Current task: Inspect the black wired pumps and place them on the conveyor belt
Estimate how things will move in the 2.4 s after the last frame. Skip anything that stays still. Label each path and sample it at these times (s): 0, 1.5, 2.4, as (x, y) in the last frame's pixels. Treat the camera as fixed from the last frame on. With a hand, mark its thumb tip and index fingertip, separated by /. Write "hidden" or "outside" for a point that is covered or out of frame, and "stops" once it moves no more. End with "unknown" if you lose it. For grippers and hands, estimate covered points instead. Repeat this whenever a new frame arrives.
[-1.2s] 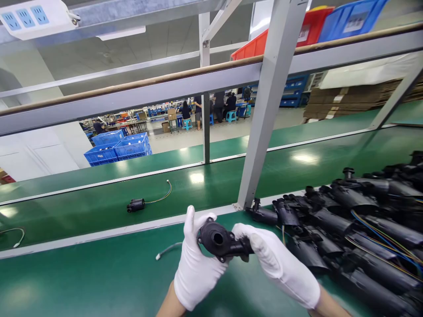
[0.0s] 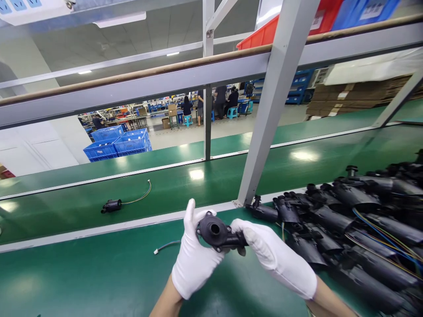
black wired pump: (218, 233) (221, 161) (216, 188)
left hand: (223, 247)/(191, 202) (136, 211)/(128, 192) (185, 213)/(175, 196)
right hand: (243, 228)/(244, 249) (227, 161)/(226, 166) (322, 213)/(328, 211)

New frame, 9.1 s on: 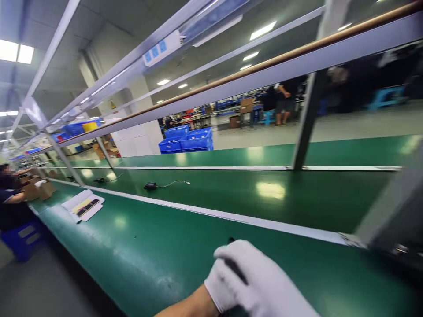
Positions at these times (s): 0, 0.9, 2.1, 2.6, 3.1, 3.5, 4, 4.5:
black wired pump: (233, 255) (242, 249) (247, 249) (247, 260) (245, 262) (250, 270) (275, 286) (279, 285)
left hand: (232, 240)/(245, 249) (222, 227)/(252, 233) (228, 233)/(243, 233) (228, 239)/(257, 241) (225, 242)/(251, 241) (242, 263)/(246, 237) outside/(227, 237) outside/(235, 235)
right hand: (218, 263)/(215, 260) (272, 304)/outside (301, 308)/outside outside outside (294, 295)/(294, 313) (340, 314)/outside (294, 293)/(306, 316)

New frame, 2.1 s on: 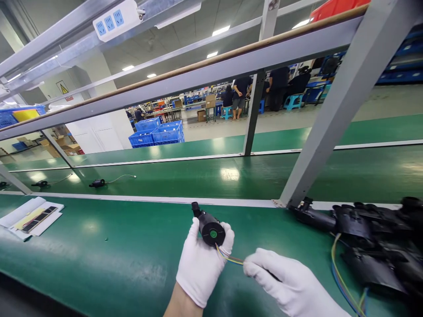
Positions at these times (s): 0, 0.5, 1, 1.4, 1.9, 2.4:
black wired pump: (210, 228) (210, 238) (208, 240) (212, 246) (231, 253) (234, 251)
left hand: (196, 217)/(207, 215) (194, 223)/(217, 220) (192, 226)/(213, 221) (205, 242)/(209, 218) (243, 275)/(195, 221) (244, 273)/(201, 218)
right hand: (248, 265)/(252, 279) (241, 279)/(252, 293) (241, 275)/(255, 293) (243, 256)/(244, 268) (271, 262)/(252, 271) (243, 254)/(251, 268)

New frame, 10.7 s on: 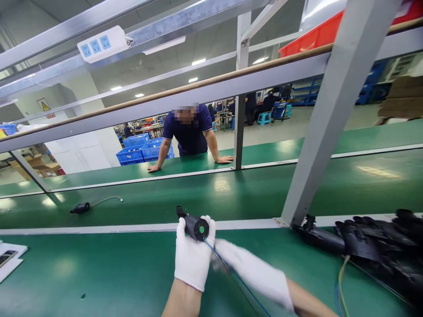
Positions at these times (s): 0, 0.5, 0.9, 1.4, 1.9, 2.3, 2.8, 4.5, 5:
black wired pump: (194, 226) (245, 257) (250, 275) (266, 279) (271, 279) (261, 271) (261, 269) (189, 182) (167, 197)
left hand: (184, 218)/(194, 216) (209, 230)/(235, 242) (207, 243)/(240, 248) (276, 301)/(215, 228) (288, 311)/(215, 229) (283, 304)/(212, 226) (279, 299)/(213, 227) (181, 249)/(174, 237) unknown

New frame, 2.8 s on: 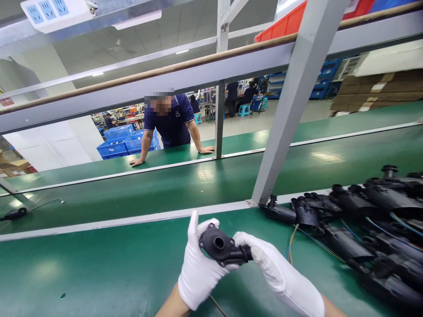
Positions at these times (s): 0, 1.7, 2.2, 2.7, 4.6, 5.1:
black wired pump: (220, 245) (159, 170) (135, 187) stops
black wired pump: (305, 212) (305, 212) (305, 212) (305, 212) (230, 250) (240, 260)
left hand: (240, 266)/(189, 213) (163, 236)/(157, 226) unknown
right hand: (251, 247)/(241, 260) (158, 182)/(161, 183) (183, 205)/(191, 207) (323, 210)/(321, 204) unknown

